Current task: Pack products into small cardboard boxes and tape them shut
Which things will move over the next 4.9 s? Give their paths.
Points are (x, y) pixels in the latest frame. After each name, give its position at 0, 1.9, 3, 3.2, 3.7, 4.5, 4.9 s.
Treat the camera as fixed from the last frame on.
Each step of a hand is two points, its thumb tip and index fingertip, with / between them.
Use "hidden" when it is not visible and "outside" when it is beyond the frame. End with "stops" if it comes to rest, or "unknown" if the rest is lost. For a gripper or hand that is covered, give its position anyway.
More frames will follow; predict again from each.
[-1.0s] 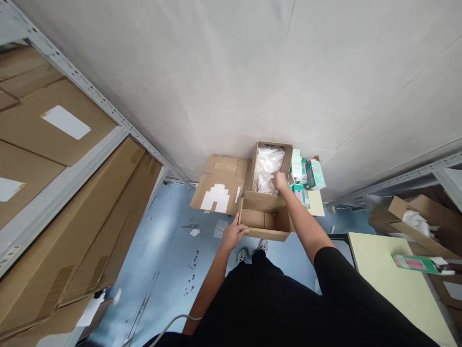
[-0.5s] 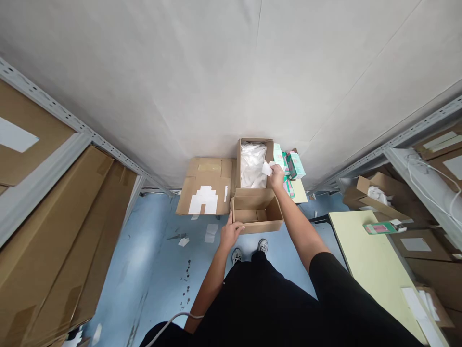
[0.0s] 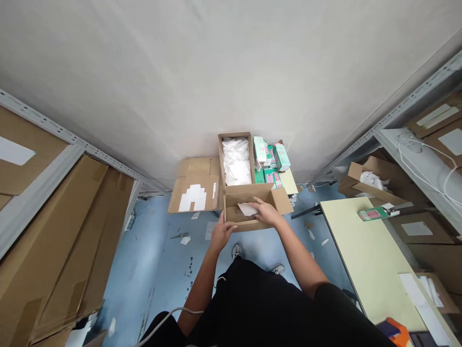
small cardboard shipping box: (250, 207) (415, 248) (405, 250) (397, 251) (404, 251) (354, 239) (284, 210)
green product package: (378, 213) (381, 195) (421, 245) (421, 245) (418, 252) (366, 245) (283, 212)
white padding sheet: (248, 208) (405, 235) hidden hidden hidden hidden hidden
left hand: (236, 226)/(237, 226) (380, 199)/(379, 192) (407, 232)/(412, 225) (384, 241)/(391, 238) (369, 235)/(371, 237) (322, 243)/(323, 244) (266, 228)/(267, 227)
right hand: (257, 213)/(249, 204) (386, 198)/(384, 195) (434, 274)/(442, 291) (426, 272)/(433, 283) (425, 271)/(442, 271) (381, 247)/(387, 234) (294, 206)/(294, 193)

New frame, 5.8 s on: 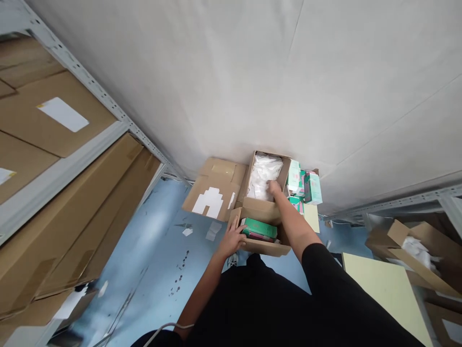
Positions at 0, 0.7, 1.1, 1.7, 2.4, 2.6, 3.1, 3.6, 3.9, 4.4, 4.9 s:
small cardboard shipping box: (260, 232) (260, 229) (274, 241) (362, 314) outside outside outside outside outside outside (404, 346)
green product package: (259, 229) (258, 229) (269, 241) (357, 315) outside outside outside stops
white padding sheet: (270, 186) (278, 209) (276, 237) (373, 317) outside outside hidden hidden hidden hidden hidden
left hand: (243, 244)/(245, 243) (242, 243)/(244, 245) (251, 254)/(252, 255) (325, 308)/(326, 308) (391, 337)/(393, 341) (381, 320)/(393, 324) (386, 312)/(414, 318) (388, 319)/(424, 330) (404, 323)/(427, 330) (426, 326)/(435, 329) (400, 312)/(417, 327)
right hand: (268, 191)/(266, 184) (278, 215)/(279, 216) (281, 248)/(283, 237) outside outside outside outside outside outside outside outside

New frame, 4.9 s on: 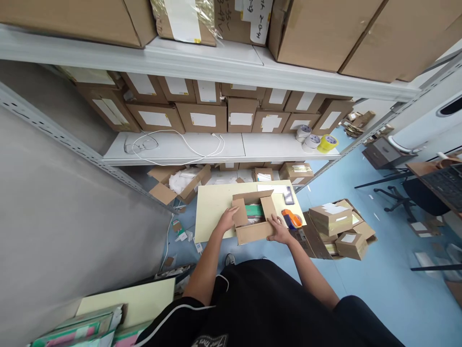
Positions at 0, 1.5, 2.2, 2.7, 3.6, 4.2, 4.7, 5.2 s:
small cardboard shipping box: (253, 216) (253, 211) (264, 203) (264, 205) (265, 206) (278, 203) stops
orange and blue tape dispenser: (292, 219) (292, 219) (290, 216) (286, 218) (278, 202) (277, 203) (276, 202) (282, 200)
left hand: (235, 219)/(240, 208) (247, 223)/(243, 210) (260, 213)/(256, 203) (261, 213)/(255, 203) (261, 214)/(258, 203) (286, 194)/(281, 193) (286, 192)/(282, 194) (257, 188)/(256, 190)
right hand: (268, 239)/(267, 219) (271, 214)/(272, 218) (293, 219)/(296, 214) (288, 220)/(293, 216) (282, 206)/(279, 199) (281, 209)/(277, 200) (283, 206)/(279, 200) (288, 202)/(287, 202)

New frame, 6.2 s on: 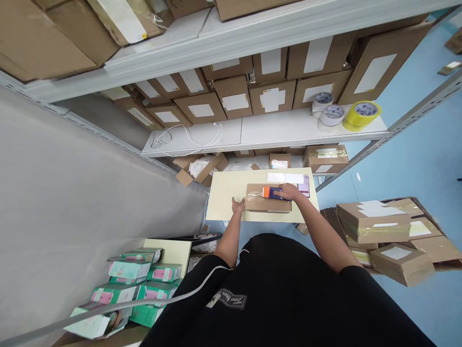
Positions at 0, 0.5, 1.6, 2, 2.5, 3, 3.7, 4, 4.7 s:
small cardboard shipping box: (267, 198) (269, 197) (248, 194) (264, 197) (250, 195) (232, 197) (247, 200) (239, 196) (232, 193)
orange and blue tape dispenser: (272, 193) (281, 195) (252, 189) (270, 193) (282, 194) (237, 194) (289, 210) (283, 205) (278, 199)
left hand: (245, 196)/(242, 198) (250, 192)/(251, 195) (239, 185)/(237, 186) (250, 190)/(252, 191) (235, 187)/(237, 188) (222, 191)/(223, 188) (236, 192)/(240, 195) (230, 189)/(233, 192) (222, 186)/(225, 188)
right hand: (272, 193)/(278, 193) (276, 195)/(284, 193) (250, 187)/(258, 187) (268, 192)/(278, 192) (277, 192)/(287, 197) (228, 193)/(238, 192) (278, 206)/(286, 212) (271, 202)/(281, 208) (261, 197)/(273, 202)

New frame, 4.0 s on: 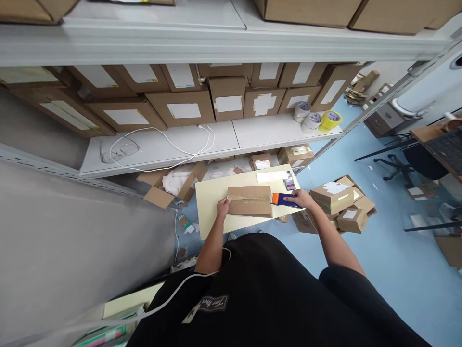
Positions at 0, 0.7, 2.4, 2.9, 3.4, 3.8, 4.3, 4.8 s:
small cardboard shipping box: (249, 201) (241, 200) (240, 194) (240, 192) (236, 186) (238, 189) stops
left hand: (231, 196)/(233, 200) (222, 196)/(222, 198) (231, 189)/(227, 189) (232, 189)/(227, 189) (236, 207)/(225, 193) (235, 205)/(224, 198) stops

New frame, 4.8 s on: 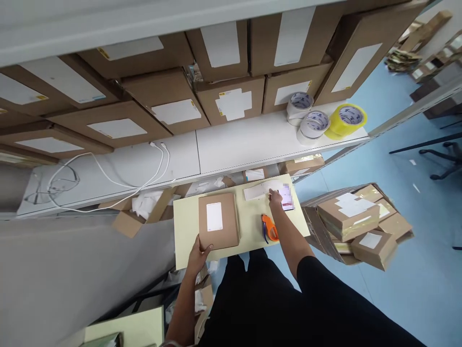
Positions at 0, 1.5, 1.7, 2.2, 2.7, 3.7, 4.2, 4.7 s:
white shipping label: (274, 187) (273, 201) (264, 207) (217, 215) (224, 219) (230, 242) (185, 245) (92, 271)
left hand: (210, 243)/(200, 231) (268, 197)/(266, 190) (258, 211)/(258, 208) (223, 225)/(223, 216) (230, 230)/(229, 222) (224, 242)/(232, 237) (181, 257)/(190, 248) (67, 287)/(93, 272)
right hand: (267, 187)/(270, 192) (283, 206)/(285, 204) (271, 212)/(275, 209) (243, 231)/(241, 228) (246, 234)/(247, 233) (235, 246)/(238, 244) (179, 255)/(189, 248) (142, 239)/(158, 235)

